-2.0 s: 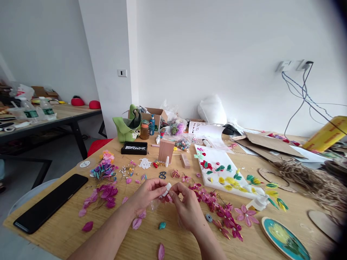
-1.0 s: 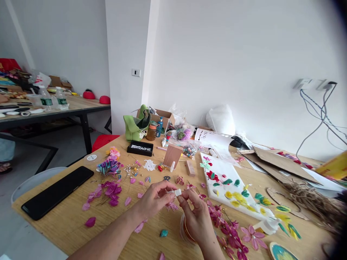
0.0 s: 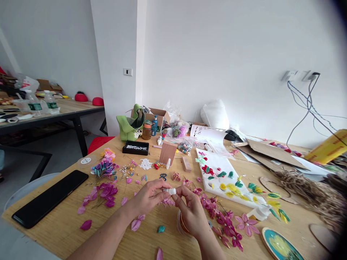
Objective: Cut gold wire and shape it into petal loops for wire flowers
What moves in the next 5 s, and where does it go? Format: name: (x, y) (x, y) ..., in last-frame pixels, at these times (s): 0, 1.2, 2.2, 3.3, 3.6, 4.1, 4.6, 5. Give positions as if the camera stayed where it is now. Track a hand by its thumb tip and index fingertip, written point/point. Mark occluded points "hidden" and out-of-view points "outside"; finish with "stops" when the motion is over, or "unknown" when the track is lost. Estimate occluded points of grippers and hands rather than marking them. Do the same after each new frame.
small clear bottle with white cap: (169, 192) (164, 195) (167, 189) (169, 192) (160, 197) (163, 199) (168, 192) (164, 190)
left hand: (172, 193)/(174, 193) (166, 193)/(168, 195) (161, 173)/(162, 180) (170, 193)/(175, 189) (164, 178)/(169, 191) (172, 190)/(172, 190) (172, 190)/(175, 188) (170, 187)/(172, 186)
right hand: (172, 193)/(176, 203) (171, 196)/(172, 206) (177, 194)/(173, 203) (177, 191)/(176, 199) (178, 195)/(171, 200) (177, 194)/(172, 201) (173, 190)/(173, 199) (176, 186)/(170, 192)

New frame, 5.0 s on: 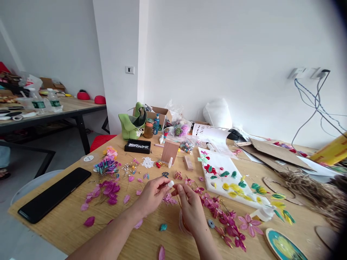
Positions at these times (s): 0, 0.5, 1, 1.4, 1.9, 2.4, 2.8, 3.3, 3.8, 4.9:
left hand: (172, 186)/(175, 185) (173, 185)/(171, 189) (174, 186)/(172, 191) (173, 186)/(173, 187) (169, 182)/(167, 184) (171, 183)/(170, 187) (170, 182)/(171, 181) (173, 185)/(175, 187) (174, 188)/(177, 184) (171, 195)/(167, 189)
right hand: (178, 185)/(172, 191) (175, 193)/(170, 190) (177, 192)/(171, 197) (173, 190)/(172, 196) (171, 192)/(172, 185) (175, 193)/(172, 198) (175, 187)/(170, 186) (173, 190)/(171, 192) (176, 189)/(176, 197) (176, 195)/(169, 200)

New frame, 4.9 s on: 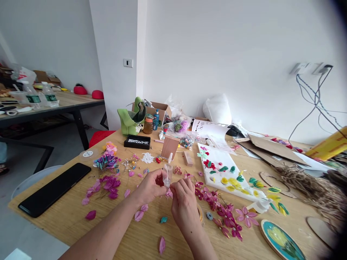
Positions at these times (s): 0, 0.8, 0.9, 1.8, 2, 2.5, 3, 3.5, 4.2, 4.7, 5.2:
small clear bottle with white cap: (167, 177) (165, 193) (165, 187) (167, 182) (167, 180) (166, 179) (163, 177) (170, 182) (163, 177) stops
thin gold wire strand: (170, 187) (173, 184) (173, 184) (172, 186) (172, 184) (174, 183) (174, 178) (174, 187) (175, 178) (172, 183) (173, 181)
left hand: (171, 189)/(168, 184) (174, 183)/(172, 182) (175, 182)/(173, 183) (173, 180)/(172, 182) (172, 178)/(171, 181) (172, 177)/(171, 179) (170, 173)/(169, 175) (173, 182)/(174, 181) (169, 174)/(168, 177) stops
right hand: (176, 189)/(170, 194) (178, 190)/(173, 192) (178, 188)/(172, 192) (176, 186)/(174, 193) (177, 185)/(174, 192) (178, 183)/(178, 191) (181, 181)/(178, 179) (176, 187)/(176, 193) (184, 178)/(179, 175) (177, 183)/(177, 192) (178, 182)/(177, 191)

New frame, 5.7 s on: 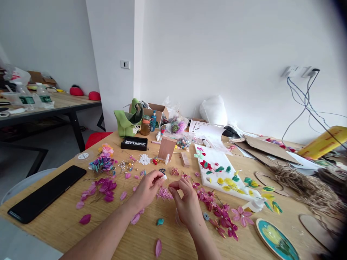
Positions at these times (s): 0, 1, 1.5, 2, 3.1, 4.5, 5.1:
small clear bottle with white cap: (162, 180) (163, 182) (161, 179) (158, 177) (156, 179) (154, 184) (154, 184)
left hand: (166, 178)/(166, 181) (169, 180)/(168, 184) (166, 177)/(167, 181) (164, 174)/(163, 177) (162, 174)/(161, 178) (169, 183)/(162, 186) (169, 184)/(163, 187)
right hand: (171, 186)/(170, 191) (171, 185)/(167, 190) (168, 186)/(167, 187) (180, 179)/(173, 177) (176, 186)/(172, 191) (176, 183)/(173, 190) (177, 183)/(175, 195)

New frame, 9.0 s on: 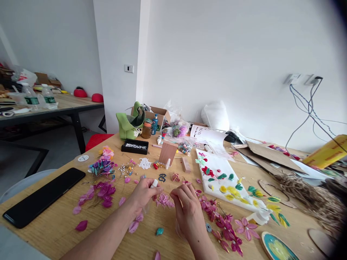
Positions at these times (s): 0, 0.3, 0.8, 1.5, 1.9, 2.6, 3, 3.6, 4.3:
small clear bottle with white cap: (152, 189) (152, 189) (153, 191) (154, 190) (155, 190) (152, 188) (153, 190) (154, 191) (153, 198)
thin gold wire strand: (166, 191) (166, 191) (168, 193) (168, 192) (169, 192) (171, 189) (168, 191) (168, 193) (183, 199)
left hand: (168, 188)/(160, 190) (168, 187)/(160, 190) (170, 189)/(162, 192) (169, 189)/(163, 192) (169, 191)/(163, 191) (166, 186)/(161, 189) (169, 189)/(162, 191) (170, 190)/(163, 192) (168, 196)/(162, 190)
right hand: (176, 193)/(171, 200) (173, 194)/(169, 196) (176, 194)/(171, 201) (178, 194)/(172, 197) (177, 194)/(172, 199) (181, 190)/(178, 184) (174, 194)/(171, 194) (176, 195)/(172, 200) (224, 223)/(217, 220)

